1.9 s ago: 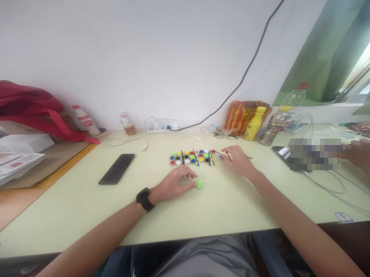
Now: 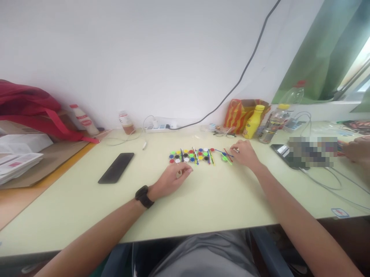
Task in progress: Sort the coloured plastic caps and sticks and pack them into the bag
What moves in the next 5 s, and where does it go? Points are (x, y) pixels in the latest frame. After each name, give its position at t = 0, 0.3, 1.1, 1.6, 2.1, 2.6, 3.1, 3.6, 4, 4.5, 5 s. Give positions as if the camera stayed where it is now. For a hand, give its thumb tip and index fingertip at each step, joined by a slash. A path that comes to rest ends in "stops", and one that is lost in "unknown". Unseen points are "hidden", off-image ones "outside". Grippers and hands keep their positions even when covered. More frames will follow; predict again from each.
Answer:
red plastic cap: (212, 149) (212, 149) (212, 149) (212, 149) (212, 149) (223, 158) (201, 184) (201, 184) (197, 182) stops
red pointer stick: (228, 155) (228, 154) (230, 152) (229, 141) (219, 148) (228, 154) (206, 178) (201, 180) (196, 182) stops
left hand: (190, 171)/(191, 174) (191, 171)/(191, 174) (191, 172)/(191, 175) (190, 171)/(191, 175) (190, 172)/(191, 175) (190, 171)/(191, 175) (195, 186)/(196, 176) (198, 195)/(199, 177) (200, 198)/(201, 183) (198, 188)/(199, 176) (198, 184)/(199, 179)
right hand: (231, 149)/(230, 151) (226, 151)/(227, 154) (227, 154)/(227, 155) (229, 144)/(228, 140) (220, 149)/(216, 150) (228, 155)/(230, 157) (211, 176)/(208, 180) (206, 189)/(208, 190) (202, 181)/(200, 184) (201, 180)/(201, 177) (200, 180)/(201, 177)

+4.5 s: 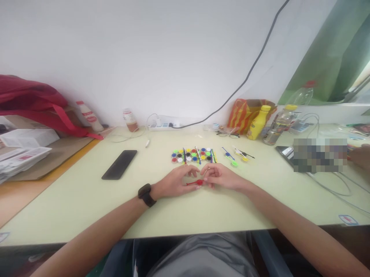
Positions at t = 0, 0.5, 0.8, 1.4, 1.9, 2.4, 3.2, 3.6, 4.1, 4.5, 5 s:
left hand: (200, 188)/(201, 176) (200, 184)/(201, 179) (199, 182)/(201, 179) (200, 185)/(201, 182) (200, 183)/(201, 171) (192, 167)/(195, 164) (192, 168)/(197, 165) (188, 165)/(197, 164) (191, 168)/(194, 164) stops
right hand: (203, 180)/(203, 177) (202, 179)/(203, 176) (201, 180)/(203, 180) (205, 177)/(204, 179) (208, 172)/(203, 164) (210, 161)/(212, 172) (209, 161)/(221, 175) (210, 169)/(210, 174) (216, 182)/(223, 180) (223, 158)/(222, 159) (231, 155)/(227, 150)

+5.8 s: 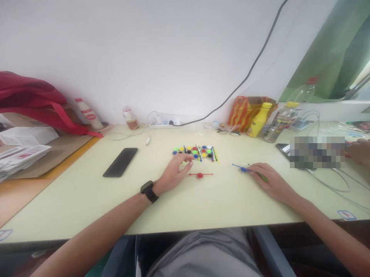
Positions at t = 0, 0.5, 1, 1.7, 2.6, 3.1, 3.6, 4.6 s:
green cap with pointer stick: (262, 177) (242, 202) (220, 197) (212, 186) (203, 181) stops
blue cap with pointer stick: (243, 169) (219, 197) (201, 196) (191, 178) (188, 180) stops
white cap with pointer stick: hidden (228, 196) (210, 188) (206, 180) (197, 177) stops
yellow cap with pointer stick: hidden hidden (218, 194) (218, 182) stops
left hand: (192, 163)/(194, 160) (193, 163)/(195, 160) (199, 182)/(205, 168) (202, 196)/(206, 170) (203, 185)/(206, 176) (203, 185)/(206, 176) (203, 186)/(207, 177) (195, 170)/(199, 163)
right hand: (254, 175)/(248, 170) (232, 202)/(223, 196) (212, 194)/(205, 184) (219, 188)/(213, 170) unknown

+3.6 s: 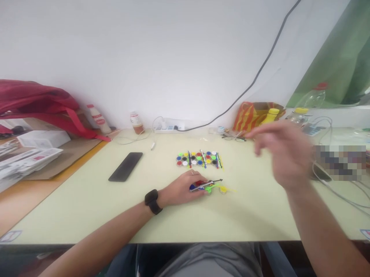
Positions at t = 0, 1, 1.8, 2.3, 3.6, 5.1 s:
clear plastic bag: (208, 140) (208, 139) (210, 159) (204, 155) (197, 136) (201, 132)
left hand: (208, 194)/(211, 184) (200, 177)/(204, 170) (209, 149)/(204, 151) (201, 148)/(199, 148) (210, 150)/(202, 143) (195, 127)/(196, 123)
right hand: (257, 140)/(248, 134) (213, 136)/(208, 135) (210, 140)/(207, 136) (210, 145)/(210, 144) (214, 141)/(203, 119) (201, 146)/(201, 117)

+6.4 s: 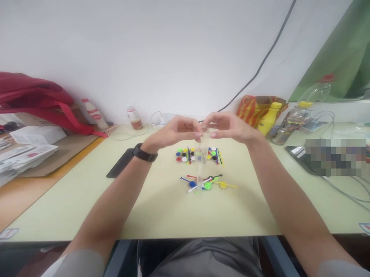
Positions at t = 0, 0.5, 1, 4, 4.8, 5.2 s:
black cap with pointer stick: (211, 178) (211, 178) (211, 178) (211, 178) (211, 178) (210, 169)
clear plastic bag: (202, 155) (202, 131) hidden (196, 145) (187, 149) (187, 153)
left hand: (205, 139)/(202, 140) (202, 141)/(218, 132) unknown
right hand: (210, 138)/(206, 131) (216, 124)/(220, 125) unknown

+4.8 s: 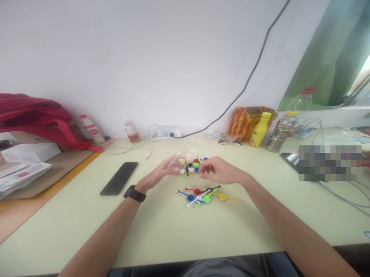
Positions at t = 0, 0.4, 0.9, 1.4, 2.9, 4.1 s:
red plastic cap: (197, 192) (199, 191) (200, 167) (195, 171) (199, 164) (183, 180)
red pointer stick: (196, 191) (197, 190) (200, 167) (195, 171) (199, 164) (183, 180)
black cap with pointer stick: (209, 190) (209, 180) (208, 169) (206, 190) stops
clear plastic bag: (185, 161) (185, 165) (185, 163) (185, 165) (190, 168) (188, 174)
left hand: (181, 169)/(186, 159) (187, 177)/(187, 162) (182, 170)/(181, 157) (183, 171)/(183, 158) (193, 179)/(194, 165) (188, 163)/(199, 170)
right hand: (201, 176)/(202, 178) (197, 195)/(201, 196) (200, 169)/(198, 176) (197, 174)/(194, 179) (208, 159)/(207, 158) (200, 169)/(196, 162)

